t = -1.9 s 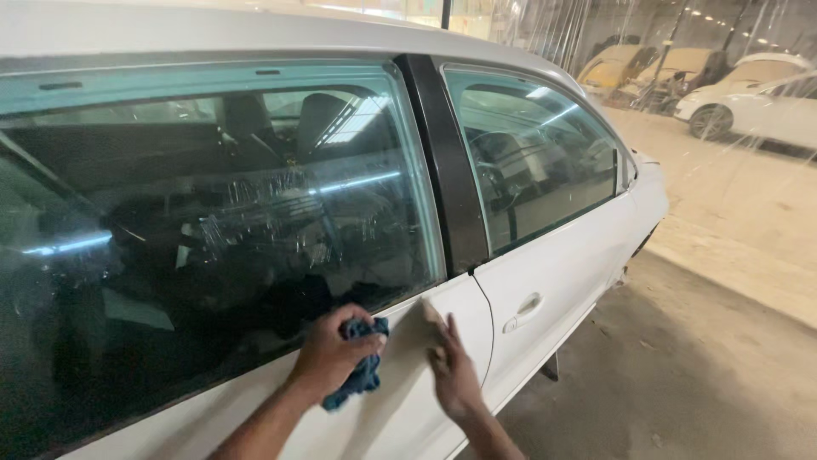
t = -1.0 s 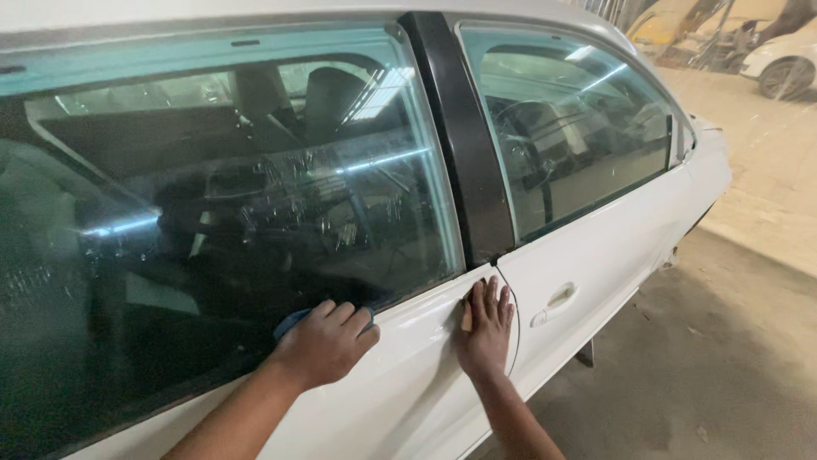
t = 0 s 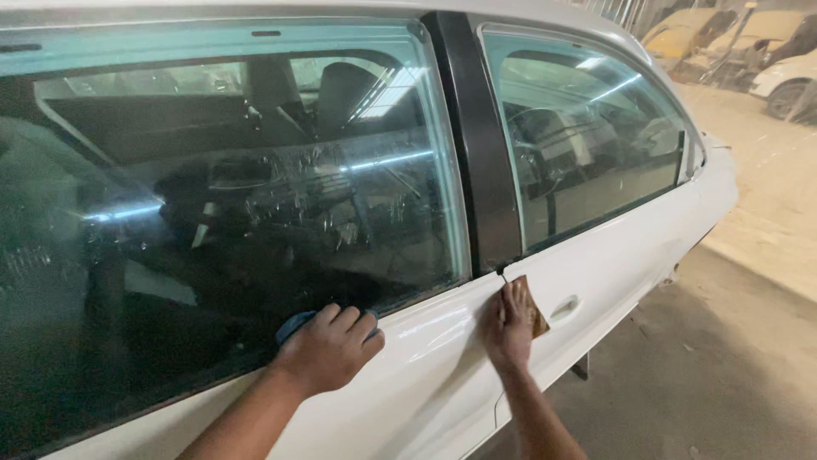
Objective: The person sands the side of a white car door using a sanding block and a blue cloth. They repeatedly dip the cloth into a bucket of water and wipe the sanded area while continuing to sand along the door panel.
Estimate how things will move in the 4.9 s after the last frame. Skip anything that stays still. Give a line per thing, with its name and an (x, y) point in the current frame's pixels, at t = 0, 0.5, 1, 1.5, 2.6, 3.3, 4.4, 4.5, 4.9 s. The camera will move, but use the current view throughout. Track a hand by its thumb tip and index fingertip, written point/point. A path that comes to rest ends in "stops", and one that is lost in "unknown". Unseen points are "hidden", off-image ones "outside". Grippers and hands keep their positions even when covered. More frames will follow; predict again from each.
brown sandpaper pad: (525, 309) (499, 299) (521, 303) (507, 310) (468, 329) (500, 317) (467, 328) (433, 346) (500, 304)
right hand: (486, 303)/(494, 279) (469, 303)/(475, 275) (511, 299)/(513, 299) (486, 315)/(484, 314) (440, 339)/(438, 313) (491, 315)/(498, 306) (443, 329)/(451, 299) (422, 357)/(422, 324) (471, 303)/(480, 279)

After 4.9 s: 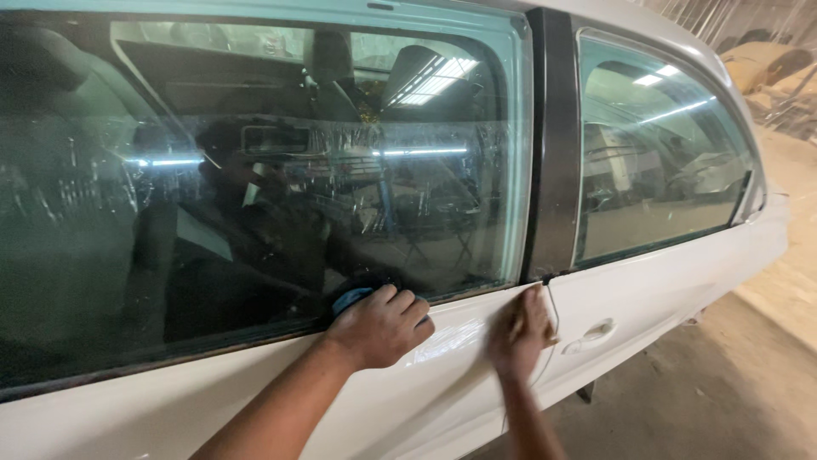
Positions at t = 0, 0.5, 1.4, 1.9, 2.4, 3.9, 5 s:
brown sandpaper pad: (536, 319) (550, 318) (549, 316) (552, 313) (540, 333) (432, 378) (436, 375)
right hand: (506, 312)/(519, 290) (525, 313)/(533, 291) (529, 317)/(536, 292) (534, 319)/(542, 293) (531, 329)/(542, 302) (425, 385)/(425, 349) (426, 405)/(422, 359)

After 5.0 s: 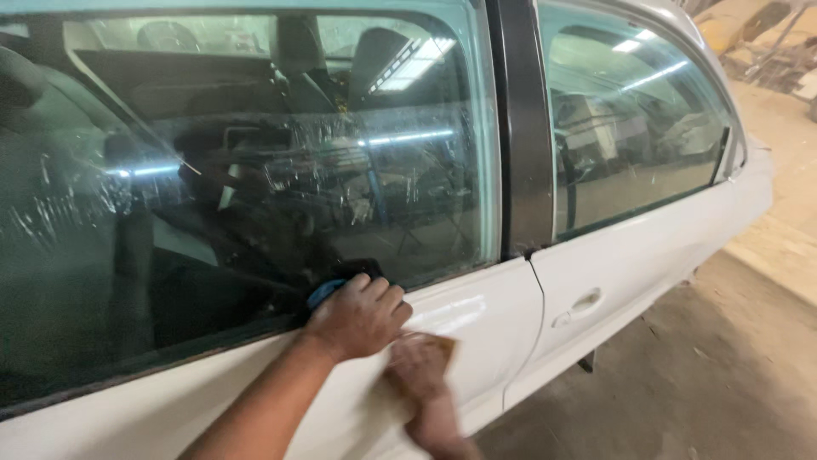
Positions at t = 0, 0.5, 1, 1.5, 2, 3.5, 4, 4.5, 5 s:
brown sandpaper pad: (425, 359) (446, 336) (427, 354) (467, 310) (496, 310) (472, 322) (443, 335) (440, 344) (430, 345)
right hand: (418, 389)/(410, 344) (437, 351)/(446, 314) (437, 344)/(436, 319) (453, 321)/(457, 285) (464, 320)/(477, 286) (465, 337)/(458, 308) (431, 348)/(427, 318) (433, 355)/(424, 327) (426, 355)/(422, 326)

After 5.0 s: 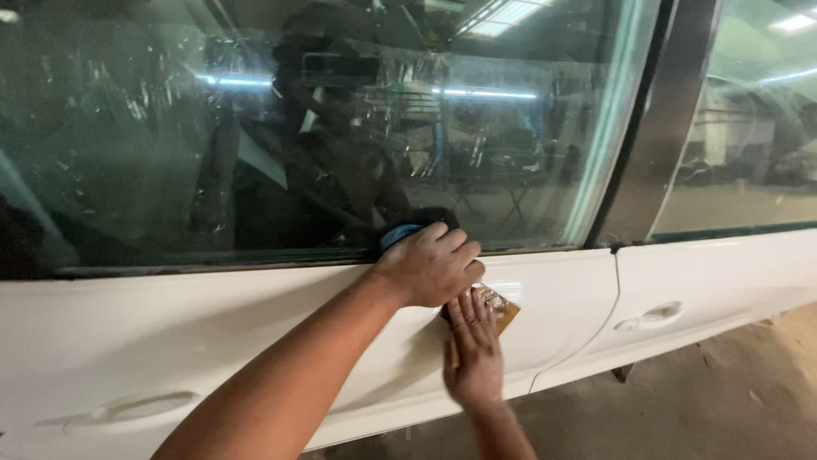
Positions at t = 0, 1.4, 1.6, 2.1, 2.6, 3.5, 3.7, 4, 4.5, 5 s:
brown sandpaper pad: (484, 314) (609, 294) (617, 291) (474, 324) (491, 301) (439, 334) (504, 310) (460, 329) (612, 279) (473, 326)
right hand: (477, 323)/(480, 293) (592, 296)/(601, 270) (599, 292)/(607, 265) (458, 338)/(461, 306) (469, 317)/(474, 286) (430, 351)/(421, 313) (481, 331)/(482, 293) (451, 346)/(449, 303) (593, 281)/(598, 253) (456, 344)/(456, 307)

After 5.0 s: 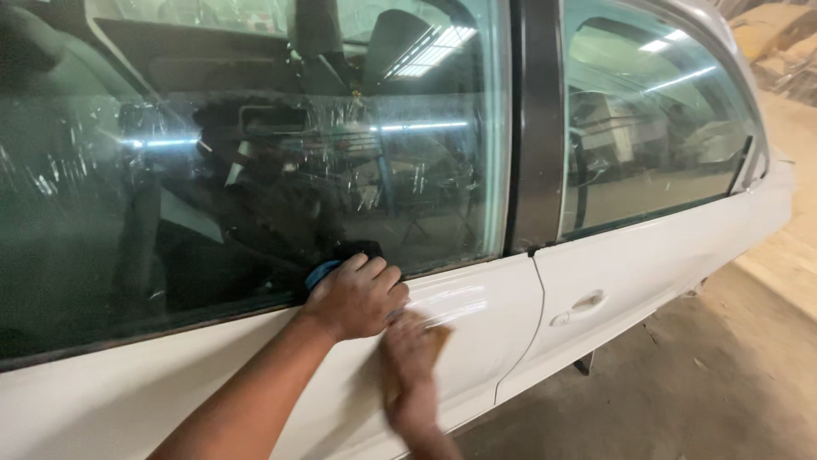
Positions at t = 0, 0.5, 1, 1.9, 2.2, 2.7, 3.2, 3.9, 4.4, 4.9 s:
blue cloth: (325, 275) (325, 274) (323, 274) (318, 273) (317, 272) (315, 271) (209, 313) (175, 294) (64, 278) outside
brown sandpaper pad: (416, 346) (460, 347) (379, 391) (514, 333) (599, 291) (425, 312) (516, 284) (399, 323) (359, 335) (321, 347)
left hand: (402, 302)/(392, 296) (404, 299)/(391, 295) (402, 300)/(391, 295) (397, 299)/(388, 293) (395, 299)/(386, 292) (393, 301)/(398, 280) (268, 341)/(253, 322) (263, 327)/(245, 325) (154, 328)/(139, 328) outside
right hand: (403, 368)/(397, 331) (483, 345)/(466, 322) (397, 396)/(376, 370) (532, 322)/(531, 284) (583, 293)/(590, 278) (399, 334)/(404, 295) (480, 294)/(500, 259) (350, 347)/(355, 314) (298, 341)/(316, 303) (269, 358)/(281, 314)

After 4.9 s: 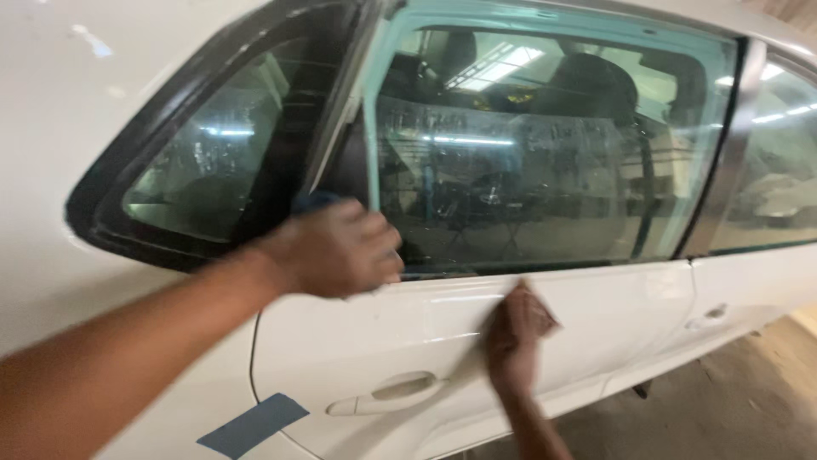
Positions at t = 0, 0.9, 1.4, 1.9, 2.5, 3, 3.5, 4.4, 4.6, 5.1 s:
blue cloth: (322, 211) (278, 160) (273, 158) (274, 159) (271, 160) (274, 161) (272, 164) stops
brown sandpaper pad: (527, 316) (313, 339) (305, 333) (399, 332) (320, 321) (313, 339) (312, 353) (369, 319) (470, 311) (488, 328)
left hand: (384, 259)/(374, 255) (355, 201)/(343, 186) (353, 201)/(341, 187) (353, 200)/(341, 186) (354, 196)/(342, 186) (355, 201)/(342, 187) (356, 201)/(346, 186) (352, 206)/(342, 190) stops
right hand: (477, 320)/(490, 286) (281, 379)/(278, 329) (280, 378)/(274, 324) (383, 362)/(389, 311) (289, 365)/(293, 311) (276, 381)/(280, 329) (274, 389)/(275, 333) (357, 371)/(341, 315) (434, 327)/(439, 289) (448, 339)/(473, 302)

